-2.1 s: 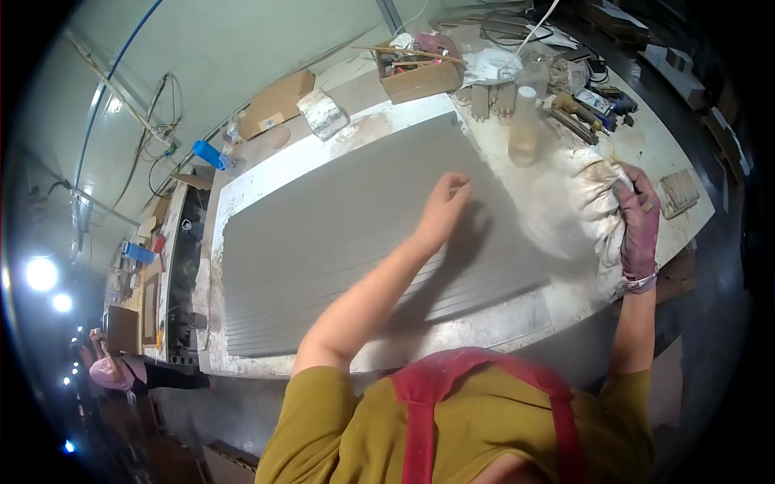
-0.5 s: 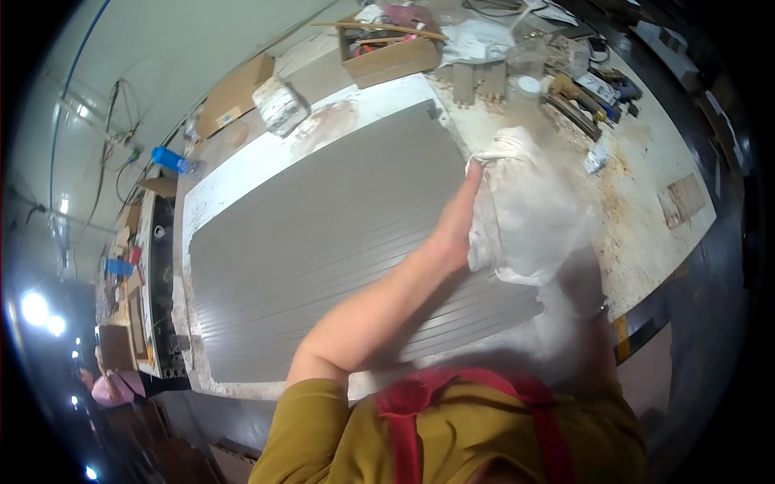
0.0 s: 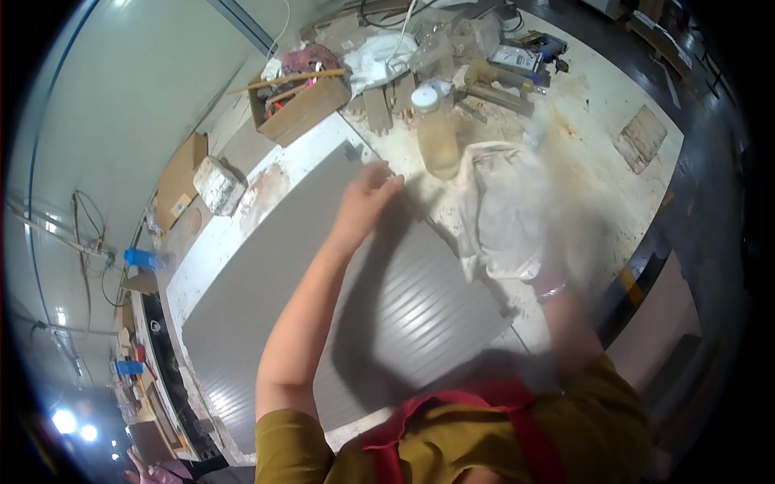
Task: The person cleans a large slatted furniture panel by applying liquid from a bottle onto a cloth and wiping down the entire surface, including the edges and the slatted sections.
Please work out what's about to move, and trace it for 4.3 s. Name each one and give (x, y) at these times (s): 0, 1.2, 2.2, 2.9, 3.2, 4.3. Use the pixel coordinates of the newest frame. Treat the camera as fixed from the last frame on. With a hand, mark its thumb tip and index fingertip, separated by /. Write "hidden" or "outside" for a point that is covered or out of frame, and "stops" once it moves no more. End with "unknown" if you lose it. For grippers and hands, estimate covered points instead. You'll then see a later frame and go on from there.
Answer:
stained white cloth: (506, 211) (503, 233) (520, 295) (505, 284) (513, 274) (516, 279)
clear plastic bottle with white cap: (436, 136) (435, 236) (414, 290) (424, 270) (378, 264) (402, 253)
left hand: (409, 182)/(397, 165) (427, 261)/(432, 210) (409, 300)/(434, 265) (444, 283)/(457, 255) (396, 283)/(420, 249) (399, 262)/(427, 225)
right hand: (540, 219)/(511, 205) (526, 253)/(511, 240) (544, 286)/(521, 275) (543, 273)/(510, 264) (546, 275)/(521, 264) (545, 286)/(528, 261)

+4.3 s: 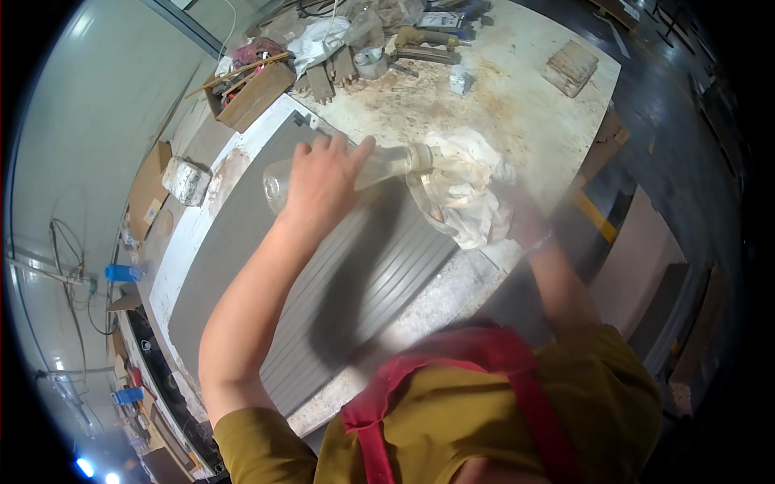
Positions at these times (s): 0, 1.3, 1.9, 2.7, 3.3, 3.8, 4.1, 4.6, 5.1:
stained white cloth: (464, 188) (321, 250) (413, 171) (387, 183) (415, 174) (347, 205) (395, 163) (375, 246) (440, 179)
clear plastic bottle with white cap: (351, 172) (389, 104) stops
left hand: (350, 182)/(368, 143) (326, 341)/(290, 295) (325, 389)/(301, 359) (325, 387)/(303, 359) (327, 388)/(306, 358) (326, 389)/(305, 361) (325, 390)/(303, 360) stops
right hand: (492, 188)/(473, 172) (362, 275)/(346, 266) (403, 194)/(400, 181) (375, 204)/(372, 192) (400, 207)/(385, 194) (353, 227)/(339, 215) (372, 181)/(368, 168) (369, 254)/(366, 245) (425, 212)/(417, 185)

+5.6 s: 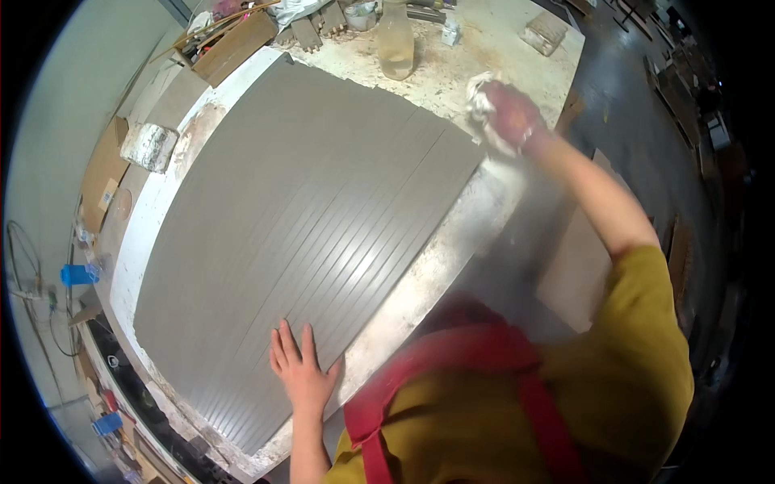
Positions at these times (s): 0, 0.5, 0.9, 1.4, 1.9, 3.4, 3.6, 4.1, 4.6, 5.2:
stained white cloth: (488, 115) (438, 149) (444, 144) (493, 123) (438, 156) (447, 158) (364, 266) (341, 313) (310, 335) (430, 152)
right hand: (480, 119)/(471, 98) (451, 151)/(435, 131) (454, 150)/(438, 135) (478, 126)/(470, 105) (447, 173)/(426, 157) (403, 201)/(395, 186) (351, 283)/(344, 266) (339, 335)/(323, 319) (328, 355)/(306, 345) (421, 142)/(419, 121)

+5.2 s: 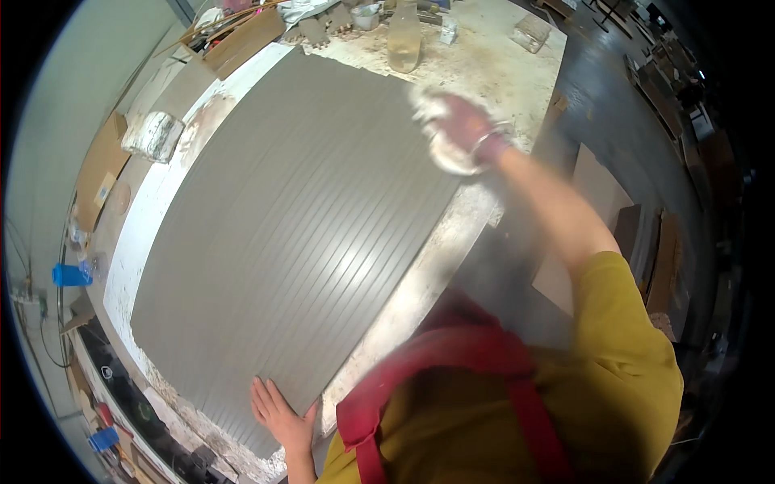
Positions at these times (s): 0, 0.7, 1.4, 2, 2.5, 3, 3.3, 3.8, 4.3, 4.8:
stained white cloth: (446, 133) (394, 198) (447, 163) (529, 159) (319, 340) (320, 360) (389, 274) (361, 293) (397, 186) (345, 265)
left hand: (314, 404)/(266, 381) (314, 406)/(265, 387) (311, 406)/(266, 383) (309, 404)/(266, 382) (310, 406)/(262, 382) (291, 426)/(243, 410) (291, 425)/(243, 409) (293, 427)/(245, 410) (292, 428)/(242, 411) (293, 303)/(290, 280)
right hand: (438, 123)/(435, 105) (377, 232)/(354, 219) (433, 191)/(422, 162) (536, 133)/(525, 123) (351, 354)/(320, 351) (350, 379)/(338, 383) (407, 307)/(380, 306) (386, 320)/(360, 323) (394, 201)/(391, 175) (358, 208)/(323, 220)

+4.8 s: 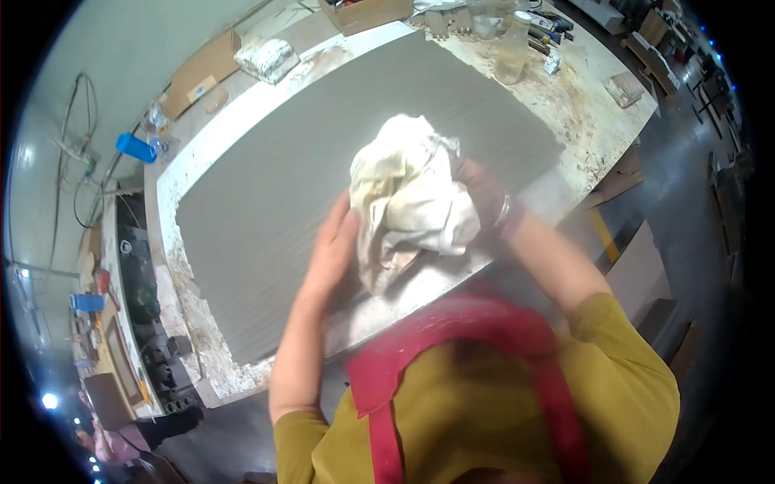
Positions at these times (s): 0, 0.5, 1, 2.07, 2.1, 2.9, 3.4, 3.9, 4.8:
stained white cloth: (409, 200) (371, 127) outside (432, 60) (429, 50) (425, 160) (377, 158) (426, 132) (584, 118)
left hand: (352, 214)/(356, 199) (296, 27)/(301, 22) unknown
right hand: (439, 155)/(407, 156) (518, 161)/(500, 134) (420, 35)/(400, 36) outside outside (493, 94)/(490, 92) (408, 94)/(408, 68) (440, 111)/(417, 101) (593, 115)/(579, 110)

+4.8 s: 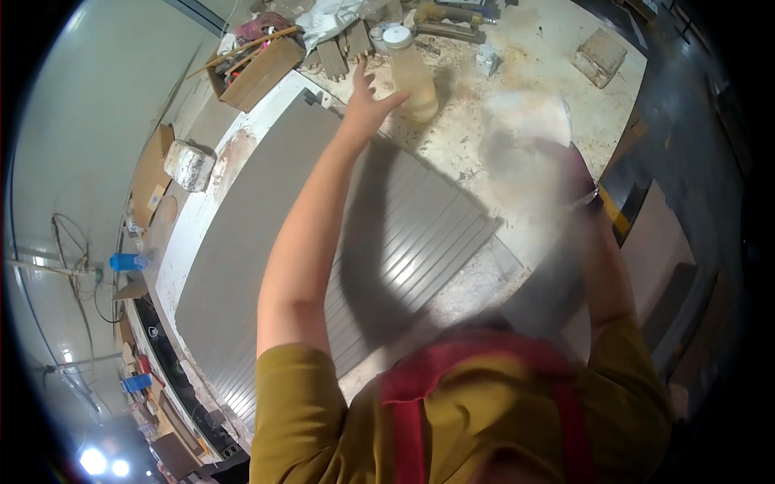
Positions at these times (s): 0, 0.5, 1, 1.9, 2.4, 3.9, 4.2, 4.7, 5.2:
stained white cloth: (527, 148) (526, 152) (522, 158) (529, 158) (528, 158) (513, 145) (429, 211) (548, 187) (502, 170)
clear plastic bottle with white cap: (411, 75) (462, 71) (453, 106) (475, 92) (463, 89) (423, 86) stops
left hand: (403, 90)/(367, 69) (456, 92)/(437, 52) (436, 106)/(458, 88) (457, 86)/(480, 78) (451, 82)/(469, 79) (367, 356)/(346, 319) stops
right hand: (539, 143)/(520, 133) (547, 150)/(526, 139) (546, 149)/(538, 132) (552, 156)/(541, 138) (527, 175)/(553, 129) (506, 143)/(509, 127) (429, 208)/(423, 187) (521, 179)/(518, 172) (494, 178)/(501, 164)

